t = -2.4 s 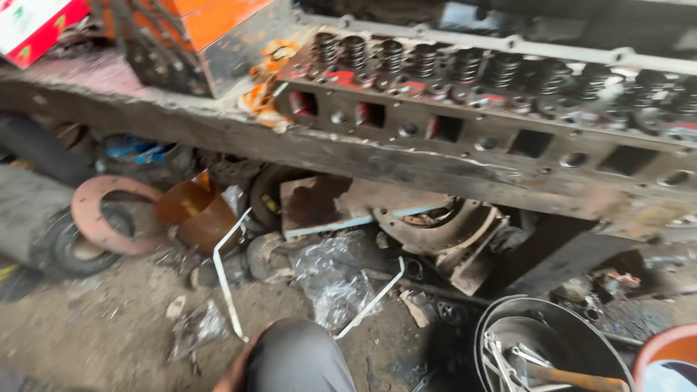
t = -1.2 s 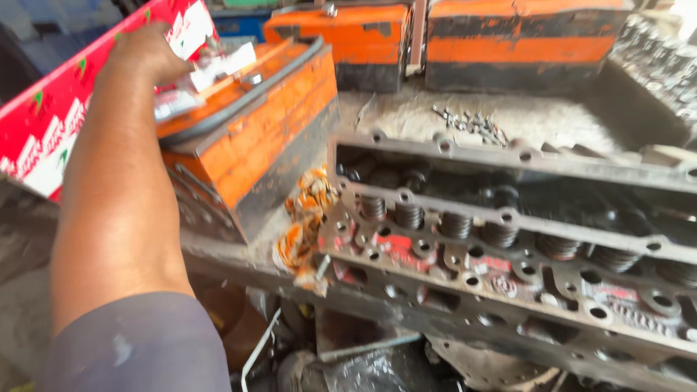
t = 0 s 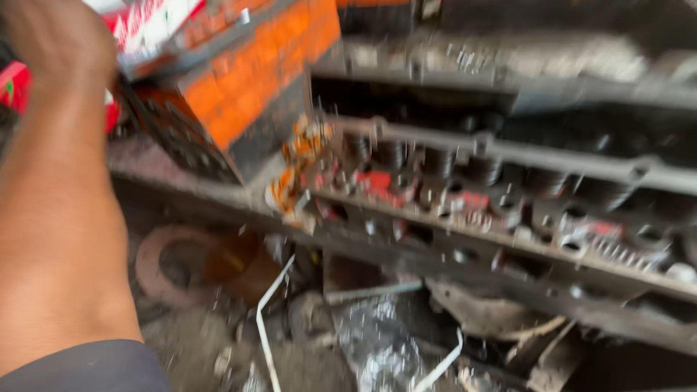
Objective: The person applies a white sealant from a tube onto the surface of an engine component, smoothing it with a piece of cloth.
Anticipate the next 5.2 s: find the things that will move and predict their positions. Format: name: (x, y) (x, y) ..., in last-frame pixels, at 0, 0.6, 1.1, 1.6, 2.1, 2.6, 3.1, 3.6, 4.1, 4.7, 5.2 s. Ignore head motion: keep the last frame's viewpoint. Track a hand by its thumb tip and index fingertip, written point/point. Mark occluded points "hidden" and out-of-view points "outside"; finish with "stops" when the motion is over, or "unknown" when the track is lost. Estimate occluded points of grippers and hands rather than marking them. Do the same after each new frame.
small sealant carton: hidden (394, 327) (490, 379) (480, 373) (478, 368) (483, 362) (483, 369) (446, 350) (455, 312) (411, 357) (424, 362)
left hand: (123, 39)/(110, 1) (360, 367)/(360, 316) outside/(504, 358) (455, 374)/(468, 360) (464, 377)/(476, 359) outside/(488, 349) (482, 390)/(496, 358) outside/(491, 365) (473, 354)/(472, 313) (453, 383)/(462, 358) outside/(463, 367)

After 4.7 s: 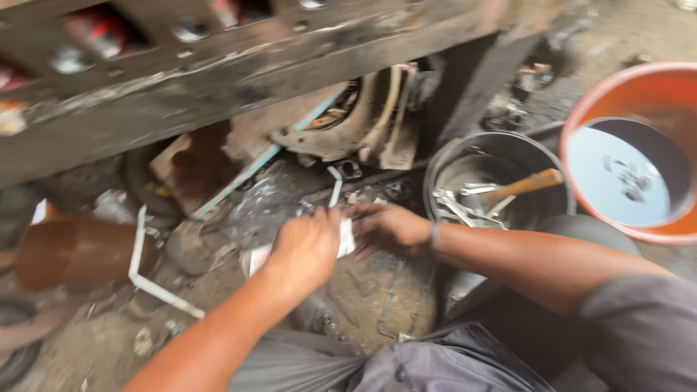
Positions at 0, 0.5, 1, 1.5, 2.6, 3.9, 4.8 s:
small sealant carton: (300, 248) (317, 245) (331, 220) (322, 196) (365, 269) stops
white sealant tube: hidden hidden (359, 204) (383, 131) (346, 218) (352, 213) (353, 215)
small white tube cap: hidden hidden hidden (333, 148) (363, 205) (393, 166) (372, 206)
left hand: (327, 241)/(324, 216) (327, 252)/(331, 223) (323, 247)/(323, 208) (315, 225)/(307, 174) (360, 236)/(341, 219) (361, 232)/(357, 213) (364, 227)/(353, 212)
right hand: (355, 225)/(341, 221) (358, 241)/(338, 233) (363, 211)/(356, 208) (430, 114)/(421, 110) (368, 211)/(359, 199) (386, 180)/(382, 165) (381, 212)/(369, 203)

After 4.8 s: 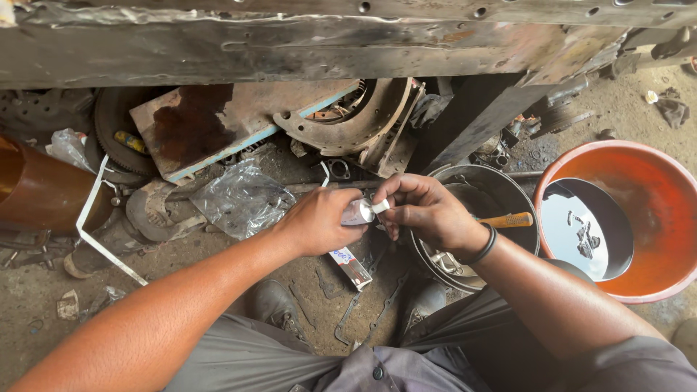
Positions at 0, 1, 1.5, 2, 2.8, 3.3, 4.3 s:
white sealant tube: (355, 212) (359, 235) (355, 209) (374, 205) (317, 182) outside outside
small white tube cap: (380, 206) (379, 236) (426, 203) hidden hidden hidden hidden
left hand: (364, 227)/(355, 209) (365, 247)/(363, 228) (370, 219)/(365, 200) (388, 217)/(385, 190) (334, 197)/(319, 174) outside outside
right hand: (389, 214)/(378, 202) (391, 230)/(383, 235) (446, 195)/(431, 201) (359, 237)/(355, 234) (346, 274)/(348, 264) (332, 249)/(333, 241) (335, 243)/(338, 237)

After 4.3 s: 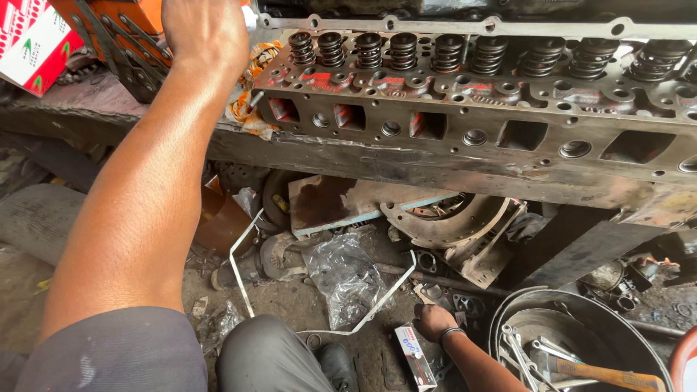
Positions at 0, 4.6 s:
right hand: (416, 322)/(420, 317) (326, 292)/(332, 280)

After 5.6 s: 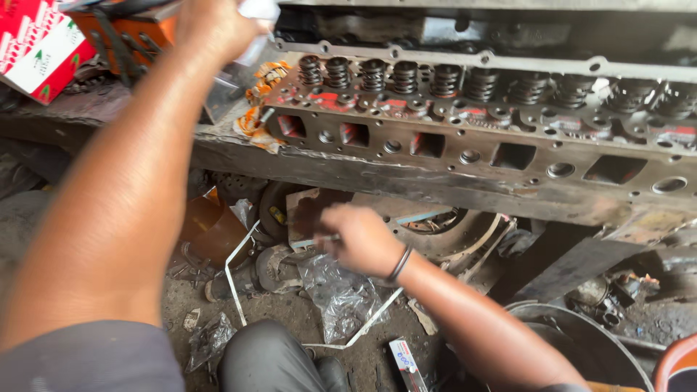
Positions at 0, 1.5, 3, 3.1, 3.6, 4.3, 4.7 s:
white sealant tube: (255, 22) (288, 41) (337, 50) (342, 50) (362, 55) (401, 57) (429, 58)
left hand: (276, 27)/(260, 11) (314, 21)/(291, 18) (360, 19)/(348, 37) (364, 20)/(352, 39) (379, 16)/(370, 35) (410, 13)/(403, 41) (440, 12)/(431, 41)
right hand: (320, 242)/(325, 229) (290, 45)/(283, 46) (344, 39)/(338, 46) (349, 38)/(342, 44) (370, 43)/(365, 43) (406, 44)/(407, 53) (435, 44)/(436, 52)

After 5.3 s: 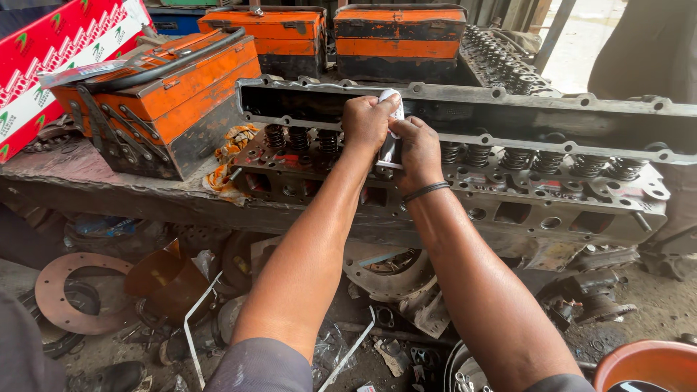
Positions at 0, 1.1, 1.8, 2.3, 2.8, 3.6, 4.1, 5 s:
white sealant tube: (391, 128) (443, 125) (483, 127) (502, 117) (542, 105) (556, 101) (572, 76) (572, 49)
left hand: (396, 96)/(394, 115) (447, 94)/(443, 117) (485, 92)/(482, 113) (503, 97)/(497, 120) (554, 108)/(539, 119) (575, 108)/(559, 108) (599, 77)/(579, 95) (582, 27)/(573, 59)
right hand: (392, 118)/(394, 126) (447, 119)/(447, 121) (489, 119)/(486, 121) (504, 126)/(500, 128) (547, 144)/(555, 131) (551, 146)/(538, 139) (585, 86)/(566, 95) (562, 54)/(550, 70)

